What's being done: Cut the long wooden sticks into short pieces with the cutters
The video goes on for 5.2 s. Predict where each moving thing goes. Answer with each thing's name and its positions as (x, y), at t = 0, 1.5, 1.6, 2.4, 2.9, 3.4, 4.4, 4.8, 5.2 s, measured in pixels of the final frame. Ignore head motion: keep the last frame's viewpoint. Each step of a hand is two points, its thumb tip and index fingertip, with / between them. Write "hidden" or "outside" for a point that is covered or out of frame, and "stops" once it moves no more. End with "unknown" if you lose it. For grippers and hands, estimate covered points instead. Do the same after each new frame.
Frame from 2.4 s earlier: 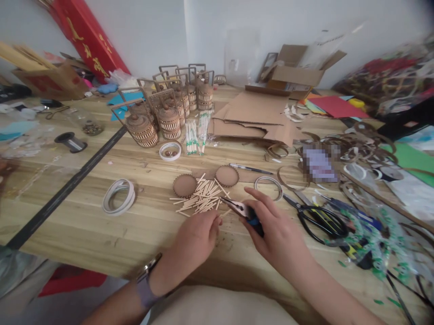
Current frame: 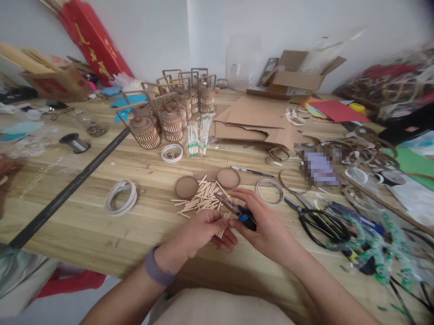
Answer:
blue-handled cutting pliers: (243, 215) (247, 238) stops
long wooden stick: (227, 222) (237, 229) (237, 228) (240, 227) stops
short wooden stick: (220, 230) (228, 236) (227, 235) (232, 234) (231, 234) (232, 232) stops
left hand: (239, 217)/(231, 230) (244, 230)/(240, 247) (244, 230)/(240, 247) (248, 231)/(240, 248) (244, 230)/(237, 249) (245, 229)/(239, 248) (244, 230)/(237, 247) (240, 226)/(237, 242) (239, 229)/(236, 247)
right hand: (234, 219)/(227, 199) (246, 257)/(239, 258) (246, 258)/(240, 259) (252, 259)/(245, 256) (249, 261)/(240, 260) (252, 259)/(245, 254) (249, 258)/(242, 254) (243, 254)/(235, 252) (242, 251)/(237, 254)

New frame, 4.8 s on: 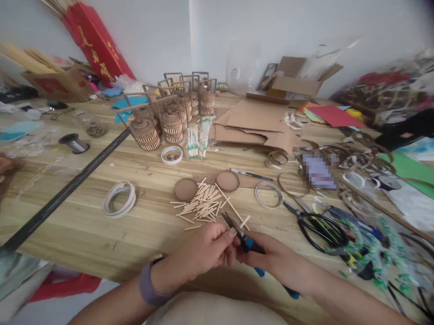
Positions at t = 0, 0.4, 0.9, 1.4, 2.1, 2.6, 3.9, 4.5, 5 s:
blue-handled cutting pliers: (247, 241) (249, 242) (267, 219) (239, 220) (238, 217) (239, 213) (251, 216) (242, 220) (243, 228)
long wooden stick: (239, 230) (240, 230) (231, 223) (229, 223) (224, 224) hidden hidden hidden hidden
long wooden stick: (233, 207) (233, 207) (233, 207) (233, 207) (233, 207) (233, 207) (245, 192) (219, 192) (216, 188)
short wooden stick: (231, 233) (232, 234) hidden hidden (220, 225) (221, 223) (219, 223) stops
left hand: (239, 230)/(236, 246) (238, 233)/(235, 251) (222, 228)/(216, 247) (212, 227)/(220, 231) (235, 209)/(229, 220) (235, 213)/(231, 224) (224, 223)/(224, 239) (229, 209)/(228, 221) (229, 213)/(227, 226)
right hand: (242, 258)/(234, 256) (241, 256)/(236, 258) (255, 221)/(252, 212) (237, 220)/(240, 226) (231, 221)/(232, 225) (229, 221)/(227, 209) (236, 219)/(238, 221) (224, 228)/(230, 212) (234, 232)/(233, 228)

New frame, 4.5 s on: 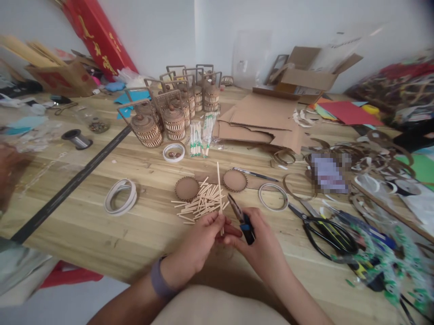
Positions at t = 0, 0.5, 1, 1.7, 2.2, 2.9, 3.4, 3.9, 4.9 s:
blue-handled cutting pliers: (244, 223) (245, 231) (254, 248) (249, 248) (251, 252) (249, 248) (251, 248) (252, 248) (244, 220)
long wooden stick: (220, 198) (217, 193) (239, 211) (247, 223) (250, 223) (249, 223) (252, 224) (249, 209) (267, 214)
short wooden stick: (220, 223) (218, 225) (227, 240) (230, 249) (232, 249) (230, 243) (233, 242) hidden hidden
left hand: (231, 212)/(229, 223) (230, 217)/(229, 229) (242, 239)/(237, 249) (249, 246)/(242, 260) (249, 250)/(242, 263) (245, 239)/(238, 254) (249, 241)/(240, 255) (238, 232)/(231, 246) (217, 226)/(222, 230)
right hand: (225, 230)/(232, 214) (235, 236)/(235, 231) (253, 267)/(250, 264) (248, 268)/(242, 261) (246, 269)/(246, 266) (248, 269)/(241, 266) (250, 269)/(241, 264) (250, 264)/(246, 262) (236, 220)/(242, 225)

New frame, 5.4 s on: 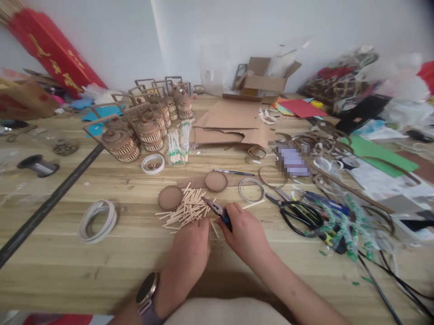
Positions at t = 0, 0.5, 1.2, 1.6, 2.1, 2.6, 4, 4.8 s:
blue-handled cutting pliers: (224, 215) (233, 215) (225, 227) (225, 225) (224, 222) (220, 233) (233, 237) (231, 237)
long wooden stick: (246, 207) (246, 204) (234, 207) (207, 204) (202, 199) (204, 202) (228, 218) (228, 217)
short wooden stick: hidden hidden hidden hidden hidden (209, 226) (216, 237) (214, 233)
left hand: (199, 227)/(207, 230) (214, 226)/(212, 243) (226, 231)/(221, 243) (216, 215)/(216, 222) (213, 214)/(215, 220) (218, 221)/(218, 228) (231, 234)/(228, 253) (225, 230)/(221, 246)
right hand: (222, 217)/(224, 218) (224, 217)/(230, 224) (222, 232)/(210, 224) (214, 231)/(210, 207) (211, 235)/(217, 209) (220, 254)/(213, 245) (244, 265)/(232, 256) (240, 261)/(228, 252)

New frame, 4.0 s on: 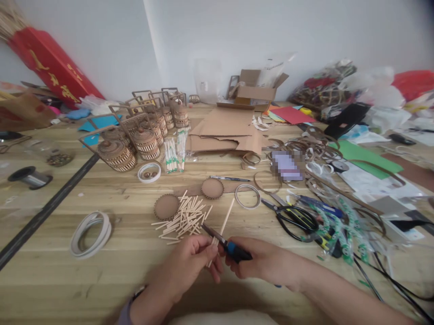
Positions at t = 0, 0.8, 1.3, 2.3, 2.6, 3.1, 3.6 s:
blue-handled cutting pliers: (229, 246) (228, 247) (226, 248) (216, 225) (210, 226) (224, 233) (217, 238)
long wooden stick: (223, 227) (224, 225) (222, 225) (233, 216) (231, 217) (216, 240) (212, 246)
left hand: (227, 244)/(225, 264) (220, 240)/(218, 257) (220, 239)/(214, 261) (194, 237)/(203, 237) (194, 236)/(202, 236) (212, 227)/(210, 237) (221, 243)/(217, 251)
right hand: (240, 276)/(229, 267) (238, 272)/(225, 263) (234, 269)/(225, 263) (218, 230)/(218, 228) (217, 231)/(213, 227) (221, 240)/(216, 234) (220, 246)/(201, 223)

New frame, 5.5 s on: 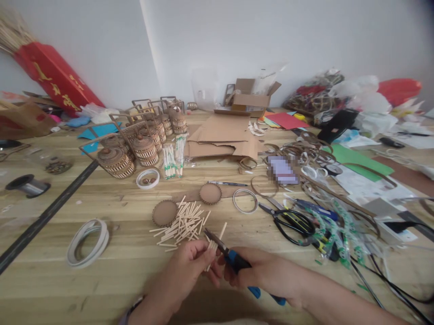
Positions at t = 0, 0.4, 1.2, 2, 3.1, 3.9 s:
blue-handled cutting pliers: (231, 256) (229, 255) (227, 255) (224, 255) (221, 233) (298, 204)
long wooden stick: (218, 244) (219, 247) (217, 245) (215, 245) (209, 238) hidden
short wooden stick: (209, 251) (209, 252) (207, 249) (206, 249) hidden (197, 239)
left hand: (224, 247)/(223, 266) (225, 248)/(225, 270) (220, 245)/(216, 268) (216, 245)/(212, 268) (197, 245)/(206, 244) (205, 232)/(205, 247)
right hand: (241, 281)/(227, 279) (245, 287)/(230, 280) (234, 281)/(222, 271) (232, 282)/(220, 275) (227, 240)/(222, 238) (281, 197)/(284, 202)

